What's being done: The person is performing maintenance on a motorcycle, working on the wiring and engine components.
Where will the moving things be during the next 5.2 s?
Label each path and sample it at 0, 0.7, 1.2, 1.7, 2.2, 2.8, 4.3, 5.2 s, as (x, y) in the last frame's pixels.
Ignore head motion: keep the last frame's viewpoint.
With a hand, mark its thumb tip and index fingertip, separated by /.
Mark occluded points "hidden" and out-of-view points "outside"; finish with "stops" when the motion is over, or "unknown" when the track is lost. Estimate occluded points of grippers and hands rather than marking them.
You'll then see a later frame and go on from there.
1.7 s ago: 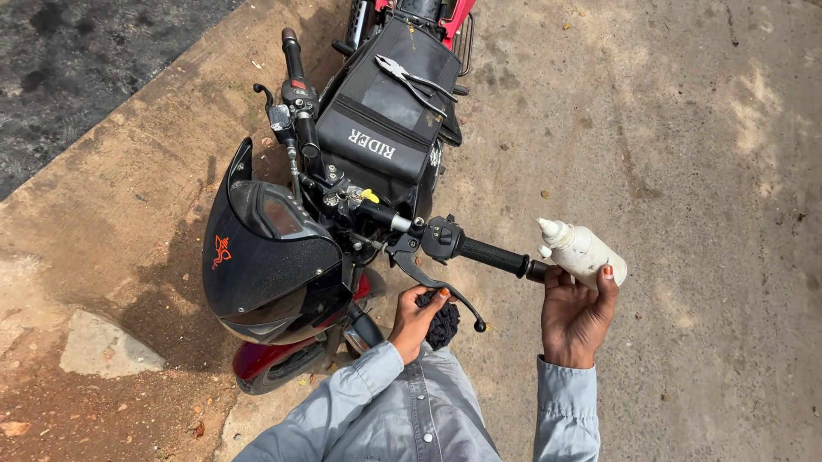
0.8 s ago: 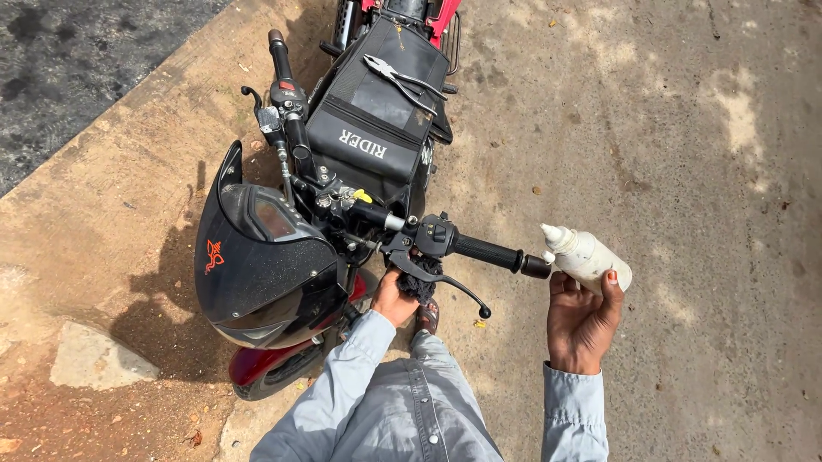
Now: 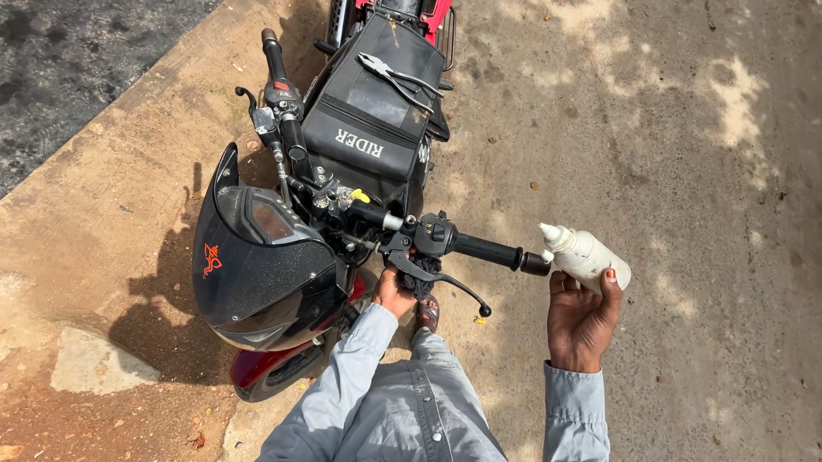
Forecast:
white squeeze bottle: (588, 258) (581, 256) (487, 251) (464, 253) (466, 252) (461, 254) (486, 246) (604, 233)
black cloth rag: (417, 278) (419, 276) (439, 324) (447, 319) (476, 307) (461, 331) (466, 329) (480, 318)
left hand: (403, 256)/(413, 250) (404, 255)/(416, 251) (443, 297)/(452, 286) (449, 291)/(457, 289) (480, 271)/(486, 277) (474, 300)/(476, 299) (475, 301)/(480, 300) (489, 291)/(488, 291)
right hand: (611, 276)/(607, 254) (602, 273)/(597, 254) (491, 263)/(529, 232) (457, 267)/(501, 229) (462, 265)/(505, 229) (457, 267)/(500, 230) (493, 256)/(523, 228) (625, 248)/(608, 226)

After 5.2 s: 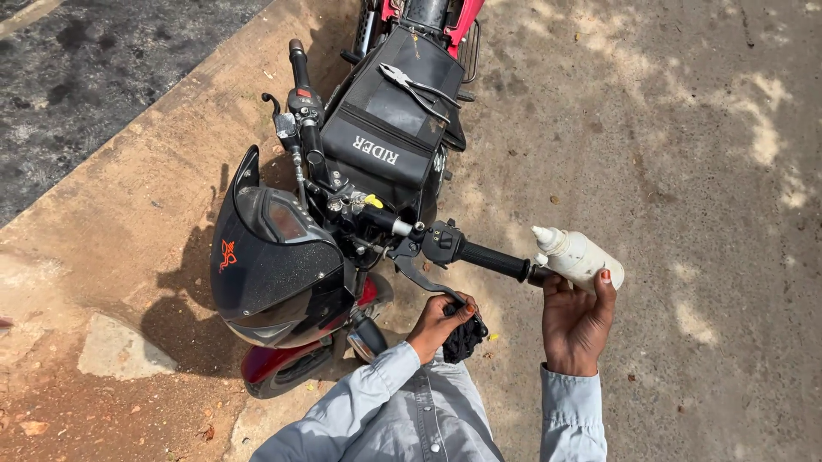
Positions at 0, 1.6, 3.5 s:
white squeeze bottle: (582, 259) (416, 114) (378, 116)
black cloth rag: (464, 336) (429, 361) hidden
left hand: (474, 309)/(474, 309) (399, 346)/(410, 341) unknown
right hand: (606, 275)/(594, 251) (430, 105)/(402, 124) (289, 366)/(280, 328)

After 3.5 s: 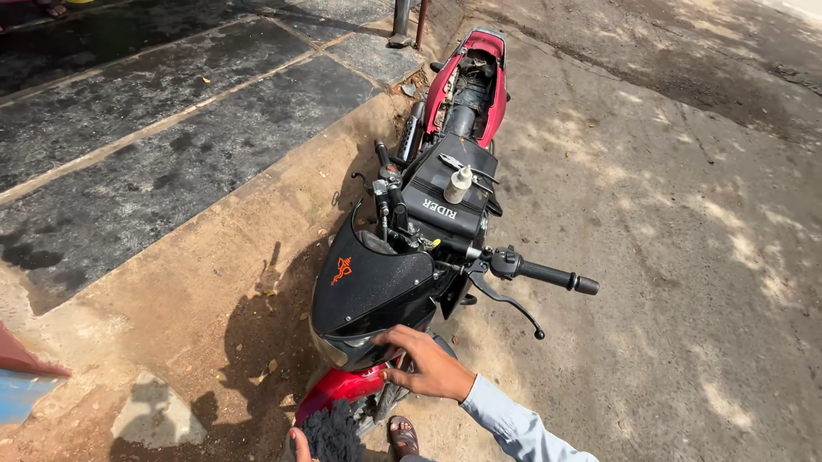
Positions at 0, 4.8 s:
white squeeze bottle: (457, 185) (437, 374)
right hand: (379, 381)/(370, 348) (421, 402)/(432, 365)

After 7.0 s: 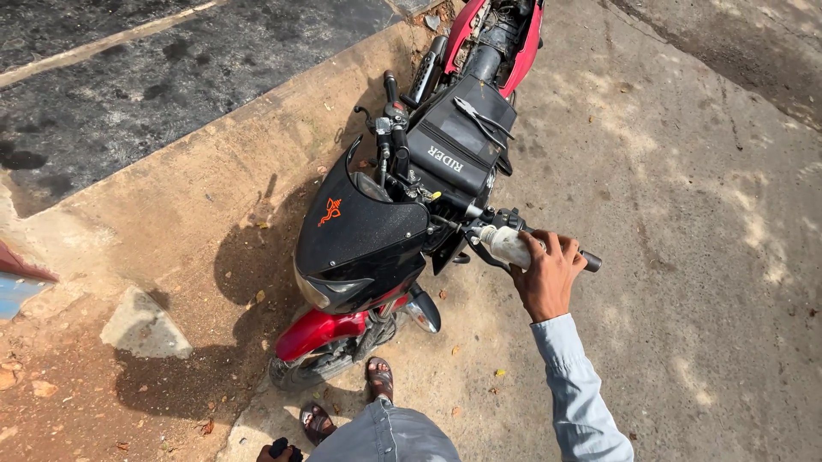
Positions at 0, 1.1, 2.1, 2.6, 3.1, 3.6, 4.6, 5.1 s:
white squeeze bottle: (505, 245) (499, 248) (572, 163) (510, 125) (498, 129) (516, 126) stops
black cloth rag: (285, 450) (286, 454) hidden hidden hidden hidden (198, 206) (225, 104)
right hand: (511, 267)/(520, 235) (508, 271)/(515, 238) (555, 179)/(568, 158) (498, 137)/(509, 121) (488, 146)/(505, 125) (533, 134)/(550, 116) (202, 219)/(215, 222) (198, 89)/(206, 82)

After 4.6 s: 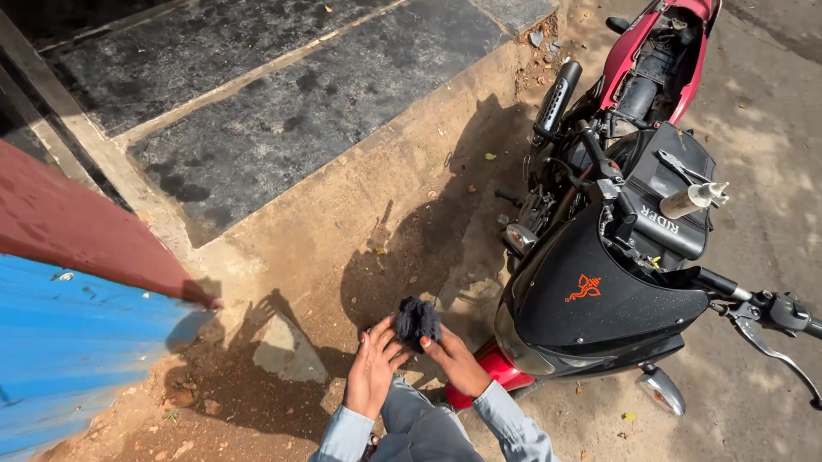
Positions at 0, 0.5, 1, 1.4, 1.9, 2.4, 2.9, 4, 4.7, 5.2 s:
black cloth rag: (416, 322) (421, 213) (489, 196) (432, 206) (431, 203) (421, 202) hidden hidden hidden hidden
motorcycle handlebar with front cowl: (638, 259) (638, 259) (638, 259) (635, 219) (641, 211) (625, 218) (635, 226) (640, 258) hidden hidden
left hand: (363, 333)/(395, 317) (408, 227)/(406, 221) (515, 108)/(527, 89) (563, 120)/(579, 106) (539, 114)/(539, 103) (519, 117)/(546, 122) (531, 126)/(555, 139) (533, 164)/(539, 164) (534, 201)/(540, 201) (533, 195)/(538, 196)
right hand: (428, 338)/(430, 336) (417, 210)/(422, 202) (487, 183)/(492, 198) (448, 204)/(446, 223) (435, 195)/(438, 211) (442, 192)/(453, 209) (449, 213)/(443, 229) (531, 189)/(536, 190) (520, 217)/(526, 214) (527, 196)/(534, 192)

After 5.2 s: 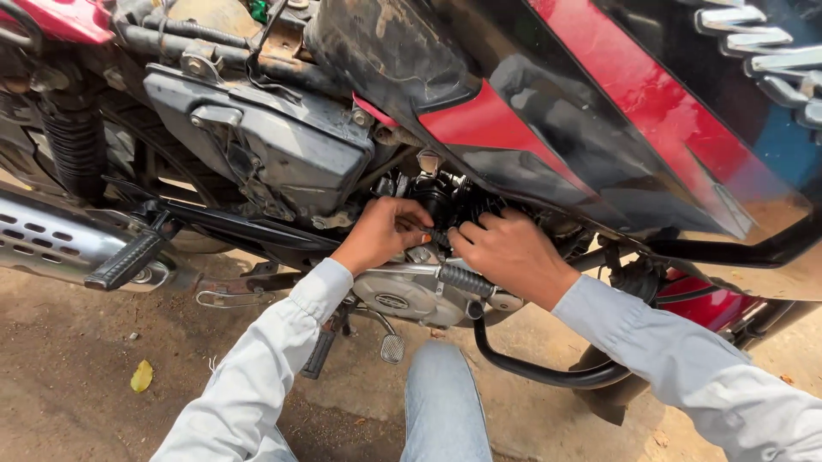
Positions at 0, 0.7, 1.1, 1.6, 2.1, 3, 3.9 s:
left hand: (426, 238)/(428, 225) (423, 231)/(422, 220) (420, 234)/(422, 223) (424, 231)/(421, 222) (423, 233)/(422, 225) (421, 232)/(421, 226) (408, 236)/(407, 225)
right hand: (469, 251)/(461, 231) (436, 249)/(452, 234) (441, 249)/(449, 230) (435, 244)/(444, 229) (433, 242)/(446, 229) (439, 243)/(449, 233) (443, 241)/(452, 236)

